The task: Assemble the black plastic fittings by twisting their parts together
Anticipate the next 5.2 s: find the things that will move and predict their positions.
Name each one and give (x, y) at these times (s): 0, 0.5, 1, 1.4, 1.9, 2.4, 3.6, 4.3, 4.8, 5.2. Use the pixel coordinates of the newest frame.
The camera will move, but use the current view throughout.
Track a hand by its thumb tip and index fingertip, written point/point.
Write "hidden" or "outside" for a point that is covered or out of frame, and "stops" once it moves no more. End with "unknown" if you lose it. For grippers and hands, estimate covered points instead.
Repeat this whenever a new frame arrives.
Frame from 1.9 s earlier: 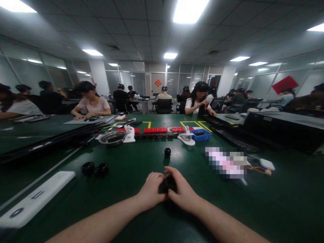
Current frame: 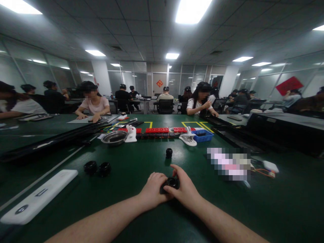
right hand: (169, 187)/(170, 166) (169, 188)/(170, 167) (169, 189)/(169, 168) (173, 190)/(168, 167) (170, 190)/(168, 167) (167, 190)/(170, 163) (171, 190)/(166, 168) (175, 190)/(169, 165) (175, 190)/(168, 166) (171, 189)/(166, 168)

